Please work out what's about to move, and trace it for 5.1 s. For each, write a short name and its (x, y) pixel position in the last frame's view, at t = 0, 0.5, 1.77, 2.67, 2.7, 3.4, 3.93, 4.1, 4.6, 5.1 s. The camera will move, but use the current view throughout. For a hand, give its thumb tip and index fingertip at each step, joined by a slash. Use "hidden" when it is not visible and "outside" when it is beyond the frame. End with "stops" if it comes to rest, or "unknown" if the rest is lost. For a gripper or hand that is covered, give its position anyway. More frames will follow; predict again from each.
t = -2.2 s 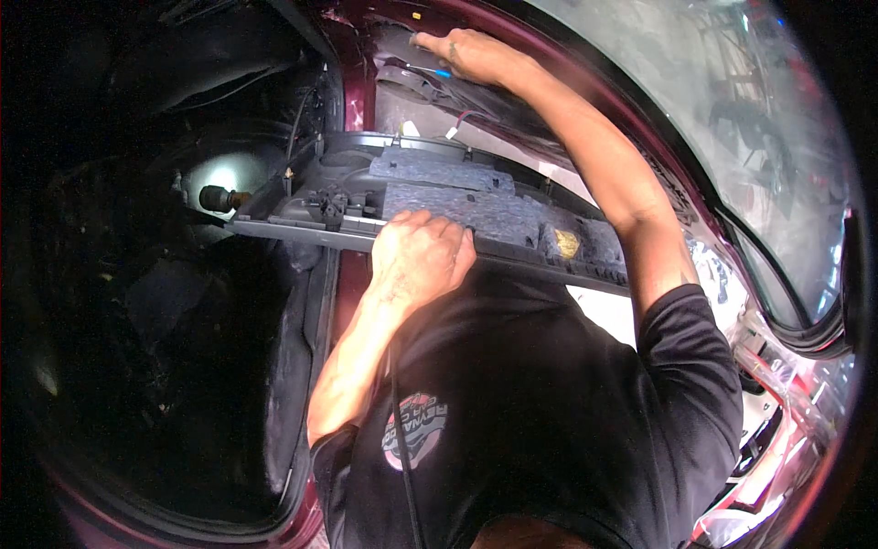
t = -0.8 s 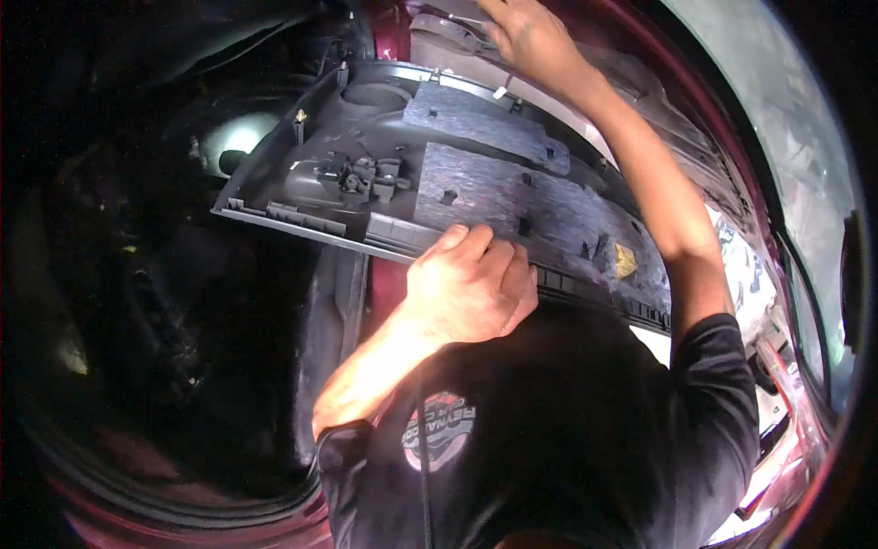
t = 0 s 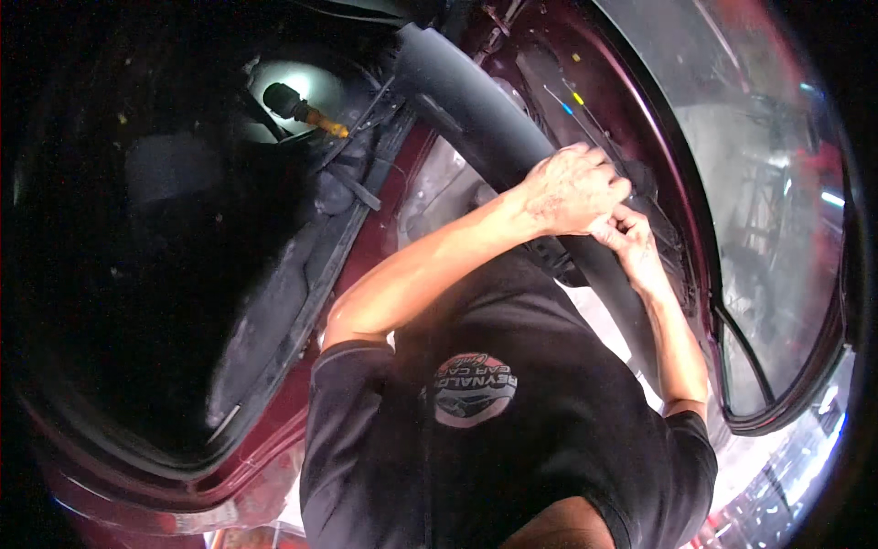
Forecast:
black car door trim panel: (519, 158) (579, 187) (526, 217) (487, 200) (488, 199) (501, 187) (492, 184) (496, 178) (505, 183) (495, 191)
cable with yellow end: (578, 99) (578, 99) (578, 99) (578, 99) (578, 99) (578, 99) (562, 119) (542, 140) (528, 141) (511, 141)
left hand: (612, 218)/(604, 198) (468, 100)/(467, 82) (446, 155)/(438, 136) (463, 217)/(415, 187) (474, 221)/(416, 186) (532, 280)/(529, 251) (544, 267)/(537, 262) (553, 267)/(546, 264) (558, 276)/(551, 271) (550, 280)/(546, 275)
right hand: (593, 231)/(591, 219) (666, 208)/(647, 190) (553, 298)/(560, 256) (514, 312)/(521, 274) (514, 310)/(522, 272) (559, 273)/(553, 263) (569, 129)/(565, 121) (550, 148)/(541, 141) (531, 150)/(521, 140) (523, 152)/(512, 138)

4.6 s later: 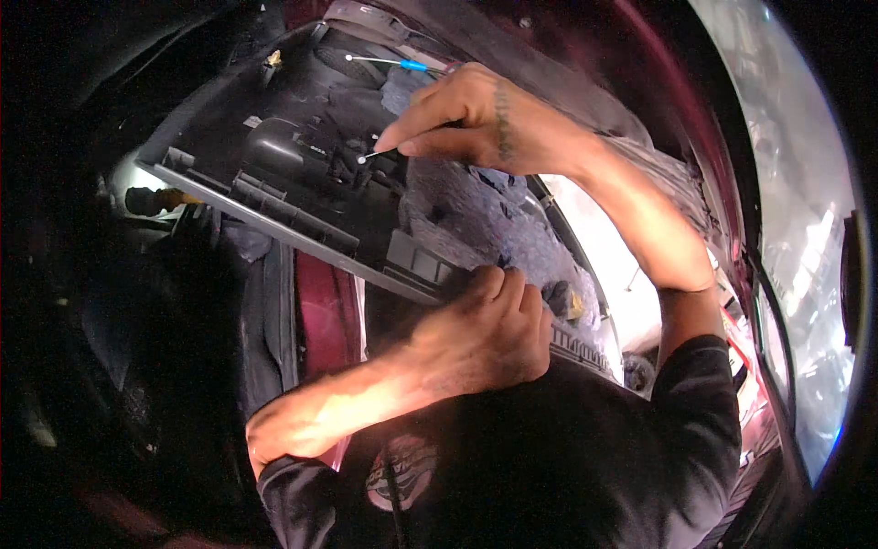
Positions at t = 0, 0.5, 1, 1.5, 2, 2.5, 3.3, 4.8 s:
black car door trim panel: (405, 206) (395, 225) (393, 228) (401, 232) (414, 251) (410, 228) (385, 203) (374, 130)
cable with yellow end: (398, 145) (370, 162) (368, 171) (375, 173) (392, 171) (408, 168) (384, 159) (390, 142)
left hand: (521, 326)/(508, 329) (512, 333)/(501, 340) (508, 333)/(498, 341) (510, 338)/(501, 343) (526, 345)/(515, 341) (509, 335)/(500, 336) (520, 305)/(488, 324) (595, 225)/(558, 234)
right hand: (412, 155)/(390, 141) (401, 167)/(372, 152) (407, 177)/(385, 163) (423, 173)/(420, 171) (417, 186)/(441, 181) (421, 174)/(421, 163) (421, 178)/(422, 165) (441, 173)/(419, 163)

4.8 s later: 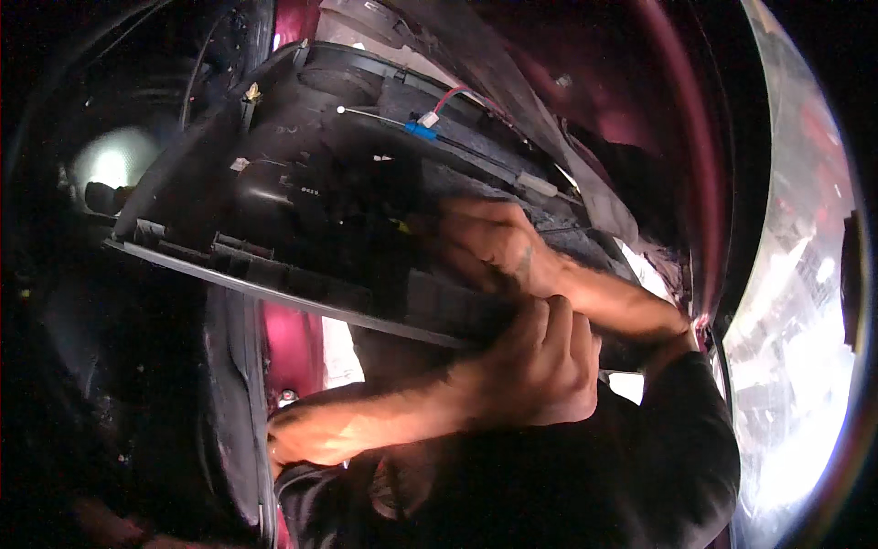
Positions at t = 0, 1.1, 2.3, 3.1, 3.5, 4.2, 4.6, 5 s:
black car door trim panel: (391, 206) (419, 248) (419, 291) (415, 293) (422, 295) (418, 285) (426, 287) (429, 289)
cable with yellow end: (407, 226) (424, 284) stops
cable with blue end: (421, 132) (389, 163) (422, 195) (395, 218) (379, 232) (407, 209) (415, 224) (419, 231)
left hand: (580, 344)/(549, 349) (585, 362)/(552, 371) (562, 405)/(531, 412) (559, 400)/(525, 414) (559, 404)/(527, 422) (552, 400)/(524, 408) (543, 398)/(518, 411) (533, 405)/(510, 401)
right hand: (451, 259)/(431, 245) (419, 172)/(389, 157) (399, 213)/(408, 200) (395, 223)/(393, 207) (394, 216)/(384, 194) (427, 209)/(407, 193) (457, 234)/(424, 212) (447, 231)/(420, 214)

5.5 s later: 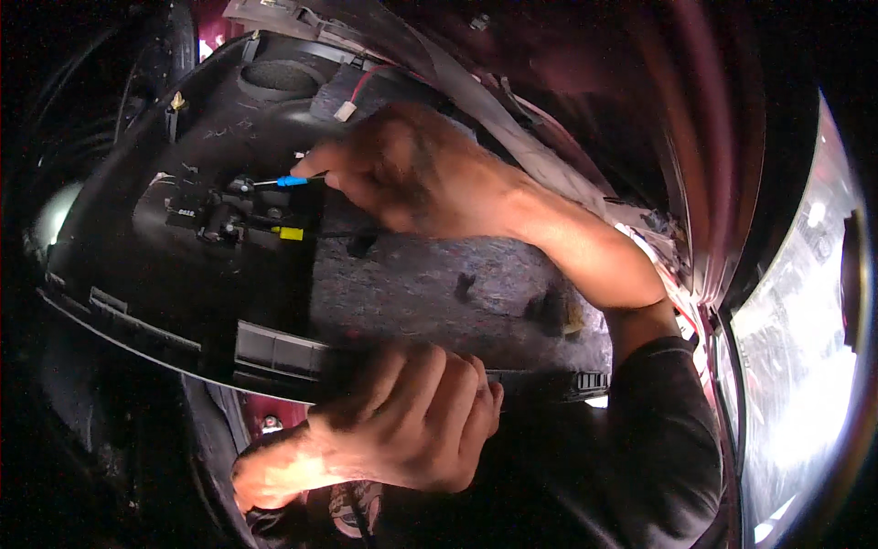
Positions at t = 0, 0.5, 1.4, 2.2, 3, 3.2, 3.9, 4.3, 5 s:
black car door trim panel: (329, 250) (310, 247) (327, 233) (356, 216) (423, 136) (472, 119) (507, 185) (549, 172) (566, 171)
left hand: (480, 380)/(444, 381) (456, 373)/(415, 390) (501, 352)/(468, 376) (531, 303)/(504, 315) (391, 248)/(388, 219) (413, 181)/(402, 148) (359, 113)/(363, 83) (407, 116)/(407, 87) (391, 86)/(393, 71)
right hand: (346, 180)/(313, 173) (359, 195)/(308, 179) (430, 219)/(393, 181) (527, 340)/(538, 299) (575, 293)/(588, 212) (627, 243)/(624, 152) (667, 252)/(629, 172) (683, 197)/(638, 142) (677, 199)/(636, 117)

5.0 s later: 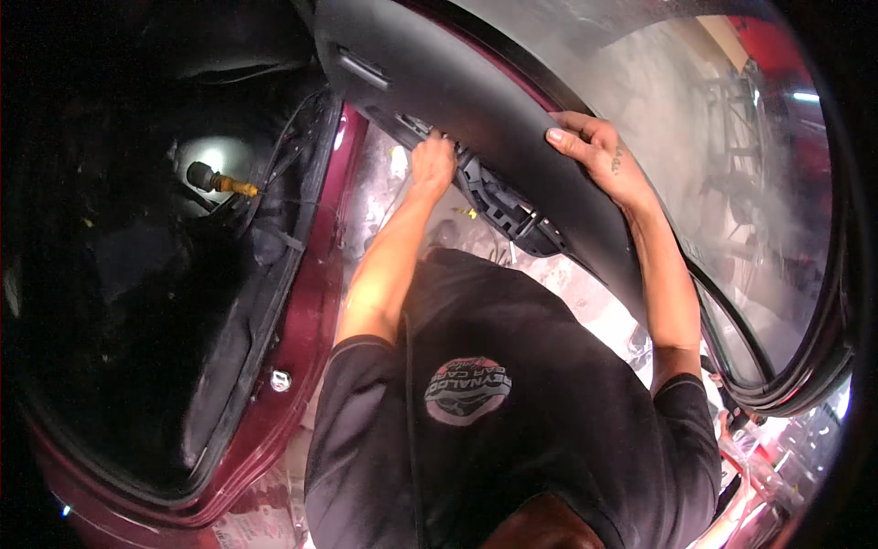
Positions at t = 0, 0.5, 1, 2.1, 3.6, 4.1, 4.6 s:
black car door trim panel: (501, 144) (493, 142) (494, 134) (496, 153) (520, 175) (512, 208) (511, 211)
left hand: (447, 152)/(449, 145) (440, 167)/(440, 158) (471, 157)/(467, 143) (476, 162)/(481, 148) (468, 134)/(499, 149) (471, 139)/(496, 156) (479, 136)/(495, 147)
right hand: (552, 133)/(548, 123) (545, 125)/(540, 117) (547, 125)/(543, 116) (539, 120)/(543, 114) (598, 240)/(622, 208) (628, 288)/(655, 278) (652, 313)/(662, 309)

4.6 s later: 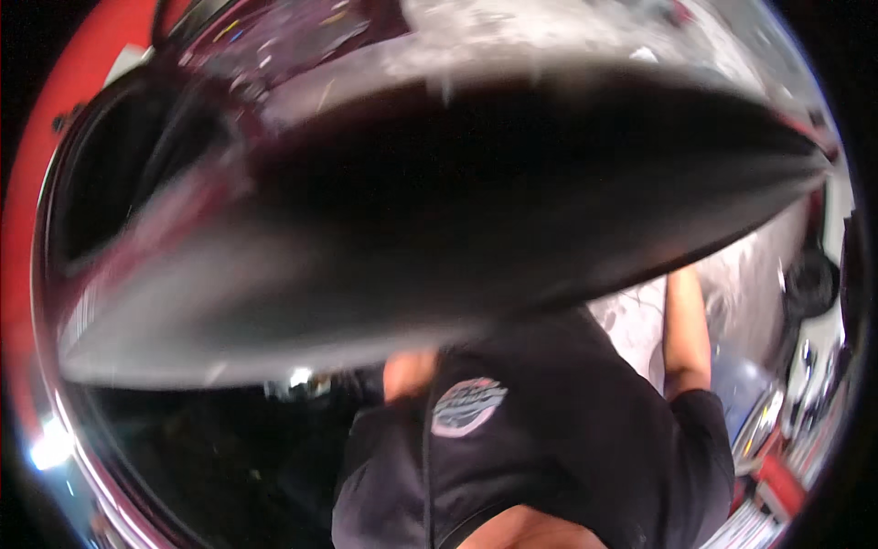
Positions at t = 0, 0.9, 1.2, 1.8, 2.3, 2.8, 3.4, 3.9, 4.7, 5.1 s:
black car door trim panel: (488, 206) (499, 207) (479, 196) (439, 175) (470, 168) (475, 160) (454, 167) stops
left hand: (404, 201)/(430, 182) (426, 195)/(448, 179) (426, 190)/(450, 176) (412, 200)/(441, 197) (373, 171)/(357, 150) (359, 176)/(339, 154) (549, 147)/(520, 105) (537, 150)/(508, 104) (679, 247)/(674, 213) unknown
right hand: (649, 155)/(651, 143) (542, 180)/(530, 153) (501, 188)/(482, 169) (516, 165)/(495, 131) (557, 162)/(548, 125) (631, 154)/(644, 119) (637, 173)/(645, 142) (662, 137)/(674, 101) (644, 140)/(642, 123) (581, 221)/(578, 207)

